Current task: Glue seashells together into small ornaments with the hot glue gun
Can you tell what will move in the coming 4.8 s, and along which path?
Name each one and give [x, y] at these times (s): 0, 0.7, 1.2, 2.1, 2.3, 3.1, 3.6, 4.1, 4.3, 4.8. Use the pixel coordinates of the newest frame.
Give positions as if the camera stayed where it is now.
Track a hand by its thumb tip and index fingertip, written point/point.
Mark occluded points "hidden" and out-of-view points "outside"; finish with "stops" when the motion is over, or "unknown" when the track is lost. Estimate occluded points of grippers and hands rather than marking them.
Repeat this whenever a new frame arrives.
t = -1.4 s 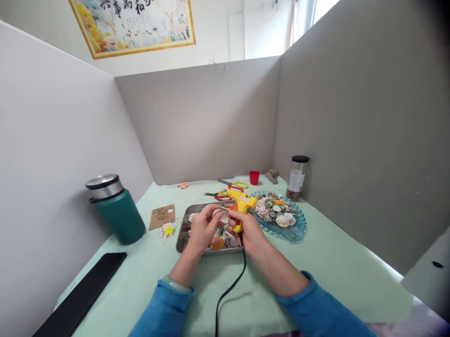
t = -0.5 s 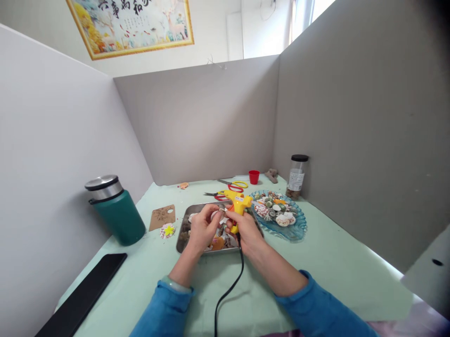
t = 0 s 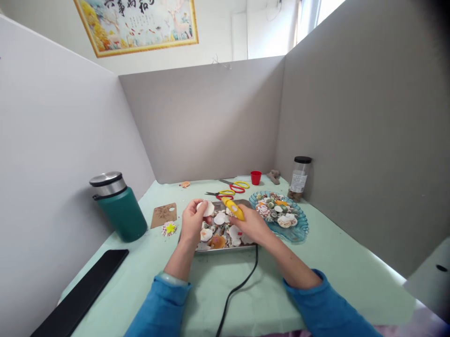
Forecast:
yellow hot glue gun: [234, 215] [224, 231] stops
pinkish-white seashell ornament: [207, 209] [216, 210] [220, 207] [221, 210] [222, 208] [223, 213] stops
left hand: [209, 201]/[206, 203] [218, 206]/[216, 204] [215, 207]/[213, 208] [219, 210]/[219, 213] [218, 212]/[218, 215] [218, 210]/[220, 214] [146, 240]/[146, 238] [104, 282]/[98, 264] [104, 281]/[95, 265] [195, 228]/[196, 223]

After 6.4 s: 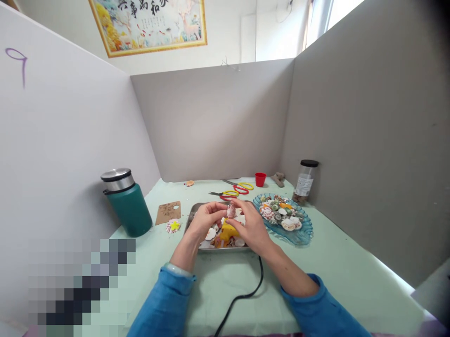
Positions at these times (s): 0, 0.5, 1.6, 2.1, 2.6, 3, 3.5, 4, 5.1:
yellow hot glue gun: [228, 231] [228, 231] [228, 231] [228, 231] [228, 231] [228, 231] [231, 228] [255, 194] [251, 200]
pinkish-white seashell ornament: [231, 211] [232, 210] [232, 207] [289, 213] [294, 224] stops
left hand: [229, 212]/[230, 211] [228, 210]/[230, 210] [228, 210]/[226, 209] [226, 205]/[225, 209] [226, 206]/[225, 209] [216, 206]/[215, 203] [194, 207]/[197, 204] [203, 213]/[207, 214] [214, 214]/[214, 211]
right hand: [230, 219]/[230, 200] [230, 218]/[232, 199] [239, 208]/[238, 209] [294, 214]/[294, 217] [303, 225]/[305, 227] [281, 215]/[280, 219] [240, 233]/[236, 225] [251, 208]/[249, 209] [251, 208]/[245, 208]

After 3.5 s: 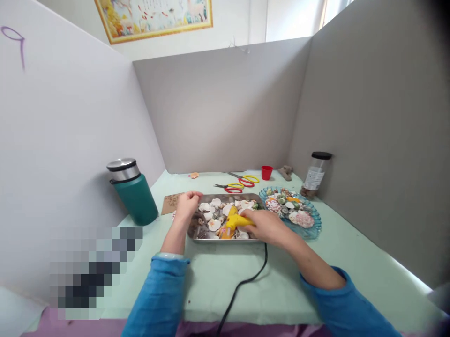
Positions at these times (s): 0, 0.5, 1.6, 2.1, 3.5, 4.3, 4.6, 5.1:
yellow hot glue gun: [236, 220] [263, 187] [258, 192] [254, 196] [255, 197] [252, 197] stops
small white seashell: hidden hidden [220, 202] [218, 201] hidden [230, 206] [239, 209] [239, 210]
left hand: [199, 198]/[202, 196] [208, 205]/[211, 206] [219, 205]/[218, 202] [216, 200]/[217, 197] [203, 228]/[207, 225] [229, 208]/[227, 205] [239, 212]/[235, 207] [236, 211]/[235, 211]
right hand: [245, 226]/[241, 217] [258, 201]/[255, 202] [258, 201]/[252, 201] [259, 204]/[246, 207] [257, 207]/[252, 212] [242, 209]/[244, 205] stops

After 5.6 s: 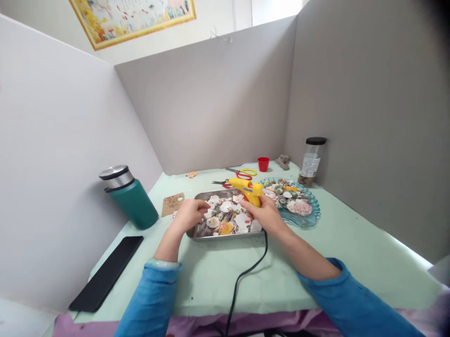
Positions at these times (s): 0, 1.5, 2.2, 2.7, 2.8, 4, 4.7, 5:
yellow hot glue gun: [250, 191] [251, 187] [261, 186] [245, 200] stops
small white seashell: hidden [238, 203] [230, 198] [216, 192] stops
left hand: [205, 211]/[210, 211] [238, 208]/[239, 204] [229, 200]/[227, 200] [214, 194]/[214, 193] stops
right hand: [241, 201]/[244, 200] [241, 200]/[241, 193] [248, 193]/[249, 193] [237, 211]/[237, 209] [236, 212]/[236, 210] [237, 214]/[241, 215] [238, 209]/[238, 206] [238, 210]/[238, 209]

